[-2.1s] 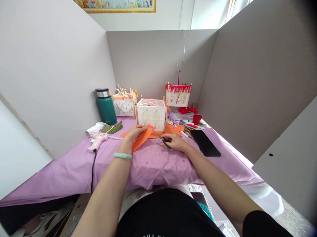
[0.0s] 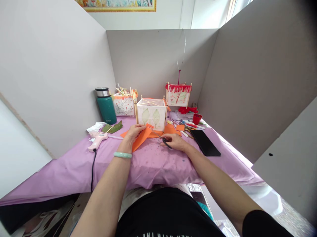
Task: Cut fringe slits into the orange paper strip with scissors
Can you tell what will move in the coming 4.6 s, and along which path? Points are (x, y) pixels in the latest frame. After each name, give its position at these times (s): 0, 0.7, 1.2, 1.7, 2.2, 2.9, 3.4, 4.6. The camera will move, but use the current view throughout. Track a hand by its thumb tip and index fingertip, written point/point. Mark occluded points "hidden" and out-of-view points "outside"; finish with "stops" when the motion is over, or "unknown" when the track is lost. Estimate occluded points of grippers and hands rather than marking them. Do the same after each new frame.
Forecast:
left hand: (148, 127)/(146, 128) (151, 131)/(149, 131) (151, 131)/(149, 131) (151, 131)/(149, 131) (151, 130)/(149, 131) (151, 131)/(149, 132) (153, 132)/(150, 132) (150, 130)/(149, 130)

